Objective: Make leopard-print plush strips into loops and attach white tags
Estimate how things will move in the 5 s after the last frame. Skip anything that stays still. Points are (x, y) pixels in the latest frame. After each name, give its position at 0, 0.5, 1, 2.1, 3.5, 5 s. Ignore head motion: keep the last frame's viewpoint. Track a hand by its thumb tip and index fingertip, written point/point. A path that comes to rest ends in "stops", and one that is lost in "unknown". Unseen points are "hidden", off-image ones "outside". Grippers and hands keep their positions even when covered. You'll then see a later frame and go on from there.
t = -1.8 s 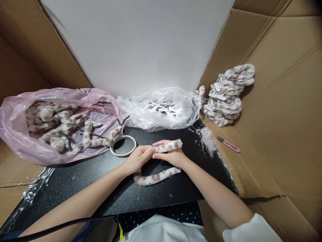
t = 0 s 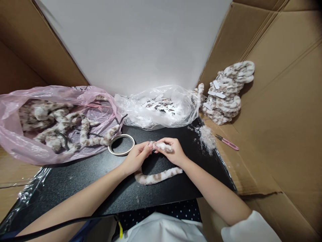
left hand: (154, 145)/(152, 154) (155, 147)/(155, 157) (151, 145)/(144, 154) (154, 143)/(149, 154) (156, 149)/(157, 142) (154, 147)/(152, 154)
right hand: (153, 150)/(154, 147) (152, 153)/(153, 149) (150, 154)/(152, 142) (149, 153)/(150, 142) (159, 147)/(157, 146) (158, 150)/(156, 147)

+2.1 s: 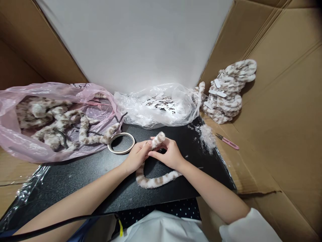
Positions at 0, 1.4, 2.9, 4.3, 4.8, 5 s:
left hand: (154, 142)/(149, 153) (156, 148)/(157, 141) (154, 145)/(152, 152) (154, 143)/(152, 149) stops
right hand: (149, 152)/(151, 140) (159, 146)/(157, 145) (158, 148)/(156, 146) (157, 147)/(156, 144) (156, 148)/(157, 146) (156, 148)/(156, 148)

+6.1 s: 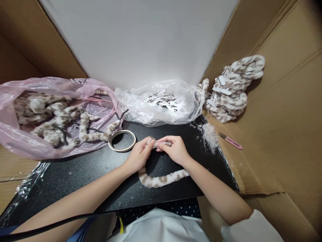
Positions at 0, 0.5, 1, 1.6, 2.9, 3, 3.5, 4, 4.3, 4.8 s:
leopard-print plush strip with black cord: (142, 174) (142, 176) (142, 174) (143, 176) (142, 180) (142, 175) (144, 171) (143, 148) (146, 150) (139, 161)
left hand: (155, 141)/(151, 150) (157, 143)/(158, 152) (155, 139)/(150, 147) (156, 140)/(152, 149) (157, 146)/(152, 146) (155, 146)/(151, 145) (154, 144)/(154, 137) (152, 142)/(150, 140) (160, 141)/(161, 125) (153, 140)/(156, 142)
right hand: (154, 145)/(156, 144) (156, 147)/(152, 142) (157, 147)/(158, 142) (156, 144)/(155, 141) (160, 145)/(164, 145) (163, 142)/(167, 142) (166, 141)/(170, 141) (176, 132)/(181, 133) (172, 138)/(176, 137) (171, 138)/(175, 137)

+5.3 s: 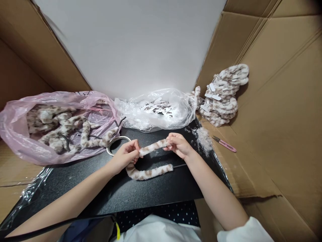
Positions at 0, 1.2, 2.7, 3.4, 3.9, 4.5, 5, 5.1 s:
leopard-print plush strip with black cord: (130, 168) (128, 173) (130, 153) (120, 158) (117, 160) stops
left hand: (142, 153)/(137, 153) (137, 161)/(133, 173) unknown
right hand: (164, 142)/(170, 142) (171, 140)/(176, 139) (179, 133)/(185, 133) (155, 151)/(158, 145) (155, 150)/(156, 146) (152, 155)/(155, 151) (153, 154)/(156, 144) (154, 152)/(156, 147)

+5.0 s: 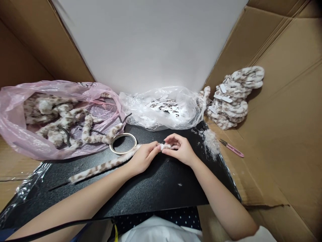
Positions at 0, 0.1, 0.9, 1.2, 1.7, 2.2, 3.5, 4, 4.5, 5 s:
leopard-print plush strip with black cord: (122, 159) (122, 159) (122, 159) (122, 159) (122, 159) (118, 160) (112, 162) (121, 160) (122, 158) (119, 159)
left hand: (161, 146)/(155, 155) (161, 146)/(155, 155) (163, 148)/(164, 157) (161, 146)/(157, 156) (160, 146)/(156, 158) (144, 131)/(142, 144) (136, 125)/(134, 137) (158, 144)/(154, 155) (162, 148)/(161, 160) (159, 146)/(160, 155)
right hand: (161, 154)/(163, 144) (161, 153)/(163, 147) (155, 156)/(157, 153) (160, 151)/(161, 144) (157, 154)/(159, 151) (157, 151)/(156, 139) (166, 153)/(168, 136) (155, 150)/(157, 144) (156, 151)/(154, 149) (159, 153)/(159, 144)

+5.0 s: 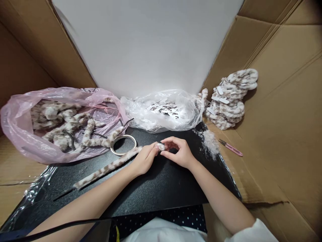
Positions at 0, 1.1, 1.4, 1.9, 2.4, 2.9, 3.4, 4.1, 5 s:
leopard-print plush strip with black cord: (122, 160) (123, 161) (122, 160) (120, 162) (119, 162) (120, 162) (120, 162) (120, 162) (117, 164)
left hand: (160, 147)/(161, 155) (163, 150)/(157, 159) (163, 148)/(159, 156) (160, 145)/(155, 153) (160, 147)/(155, 155) (161, 147)/(159, 156) (160, 146)/(156, 154) (160, 146)/(153, 155) (159, 147)/(160, 146)
right hand: (160, 154)/(160, 145) (160, 154)/(161, 152) (158, 150)/(156, 148) (163, 146)/(163, 144) (161, 150)/(163, 144) (159, 151)/(160, 145) (159, 151)/(156, 145) (167, 141)/(168, 140) (164, 146)/(164, 144)

